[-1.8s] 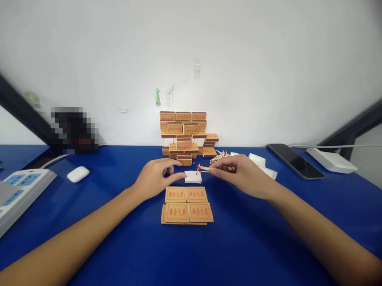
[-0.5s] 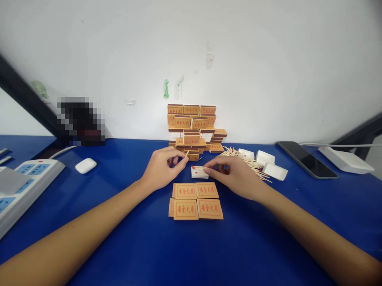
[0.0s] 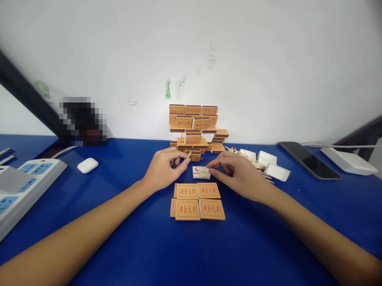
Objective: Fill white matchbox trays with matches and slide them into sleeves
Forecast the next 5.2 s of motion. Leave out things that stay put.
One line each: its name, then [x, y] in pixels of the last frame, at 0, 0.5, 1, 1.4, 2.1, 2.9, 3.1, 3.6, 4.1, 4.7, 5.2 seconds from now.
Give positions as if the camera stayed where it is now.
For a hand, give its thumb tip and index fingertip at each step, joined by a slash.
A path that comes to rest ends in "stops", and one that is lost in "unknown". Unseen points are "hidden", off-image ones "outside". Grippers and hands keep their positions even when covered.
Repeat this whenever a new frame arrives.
red-tipped match: [189, 156] [191, 159] [192, 161] [193, 161] [199, 162] hidden hidden hidden hidden hidden hidden
left hand: [188, 159]/[188, 163] [190, 164]/[191, 165] [191, 165]/[191, 166] [191, 165]/[192, 167] [194, 164]/[195, 165] [192, 168]/[193, 163] [199, 179]/[195, 166] [196, 177]/[196, 164] [198, 178]/[195, 167] stops
right hand: [209, 170]/[206, 170] [206, 171]/[206, 176] [205, 172]/[205, 177] [203, 169]/[202, 175] [204, 167]/[200, 163] [207, 166]/[207, 169] [207, 166]/[207, 170] [206, 167]/[203, 168] [207, 170]/[203, 172] [222, 159]/[219, 163] [231, 160]/[223, 158]

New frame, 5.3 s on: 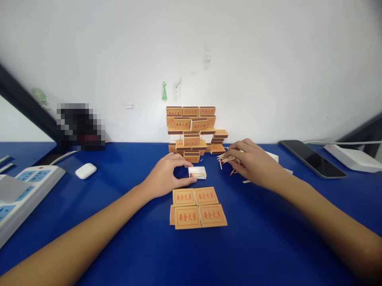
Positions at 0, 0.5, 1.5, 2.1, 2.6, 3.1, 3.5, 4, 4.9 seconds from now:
small bunch of red-tipped matches: [227, 160] [227, 160] [201, 168] [197, 172] [198, 174] hidden hidden hidden hidden
right hand: [230, 161]/[223, 160] [228, 160]/[227, 163] [204, 168]/[206, 173] [200, 173]/[196, 172] [209, 174]/[209, 175] [218, 169]/[218, 171] [211, 169]/[208, 170] [195, 174]/[193, 173] [195, 176]/[197, 180]

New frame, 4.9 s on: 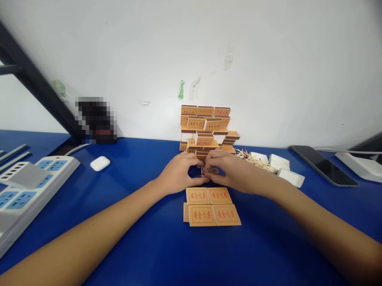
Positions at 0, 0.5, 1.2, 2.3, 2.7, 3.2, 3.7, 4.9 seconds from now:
small bunch of red-tipped matches: hidden hidden hidden hidden hidden [245, 163] [232, 162] [237, 159]
right hand: [208, 175]/[210, 178] [212, 173]/[212, 174] [213, 170]/[213, 174] [262, 158]/[260, 160] [249, 162]/[246, 160] [246, 163]/[249, 166] [232, 163]/[232, 167] [238, 161]/[240, 162]

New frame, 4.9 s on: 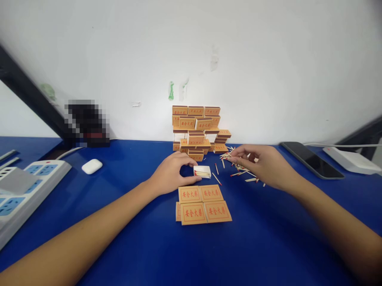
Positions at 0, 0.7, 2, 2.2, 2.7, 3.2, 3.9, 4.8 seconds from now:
small bunch of red-tipped matches: [227, 157] [203, 161] [202, 166] [200, 167] [200, 167] [202, 169] [201, 171] hidden
right hand: [227, 158]/[230, 160] [204, 159]/[205, 163] [204, 165]/[207, 169] [201, 165]/[205, 170] [201, 165]/[203, 169] [208, 164]/[209, 168] [207, 174]/[207, 178] [200, 167]/[204, 171]

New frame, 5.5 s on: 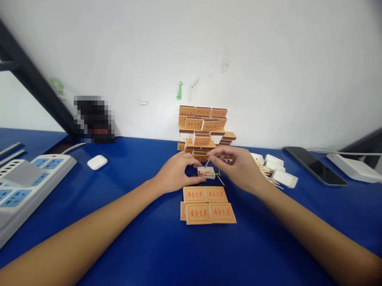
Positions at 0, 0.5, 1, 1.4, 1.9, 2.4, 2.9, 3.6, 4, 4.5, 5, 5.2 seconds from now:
right hand: [210, 156]/[208, 157] [208, 165]/[207, 168] [203, 171]/[200, 173] [203, 168]/[203, 171] [207, 154]/[204, 156] [206, 164]/[208, 167] [214, 170]/[216, 173] [215, 172]/[217, 176] [216, 167]/[218, 169] [213, 172]/[215, 176] [220, 169]/[227, 174] [218, 177]/[227, 183]

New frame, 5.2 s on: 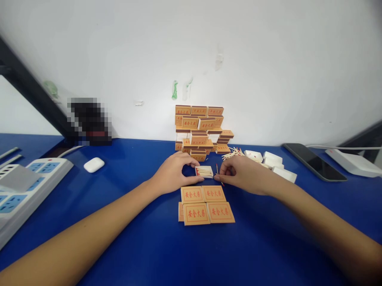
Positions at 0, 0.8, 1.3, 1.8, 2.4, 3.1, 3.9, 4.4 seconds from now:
white matchbox tray: [204, 172] [204, 172] [204, 172] [204, 172] [204, 171] [201, 163] [203, 170] [204, 169]
red-tipped match: [220, 180] [215, 169] hidden hidden [205, 163] hidden hidden hidden
left hand: [204, 179]/[200, 170] [204, 180]/[200, 169] [204, 179]/[201, 169] [204, 180]/[200, 169] [204, 178]/[201, 168] [203, 171]/[199, 161] [203, 176]/[201, 167] [203, 176]/[201, 166]
right hand: [215, 176]/[225, 182] [219, 170]/[217, 171] [219, 171]/[223, 175] [221, 167]/[217, 173] [206, 157]/[208, 160] [205, 159]/[207, 162] [239, 172]/[241, 175] [237, 165]/[242, 169]

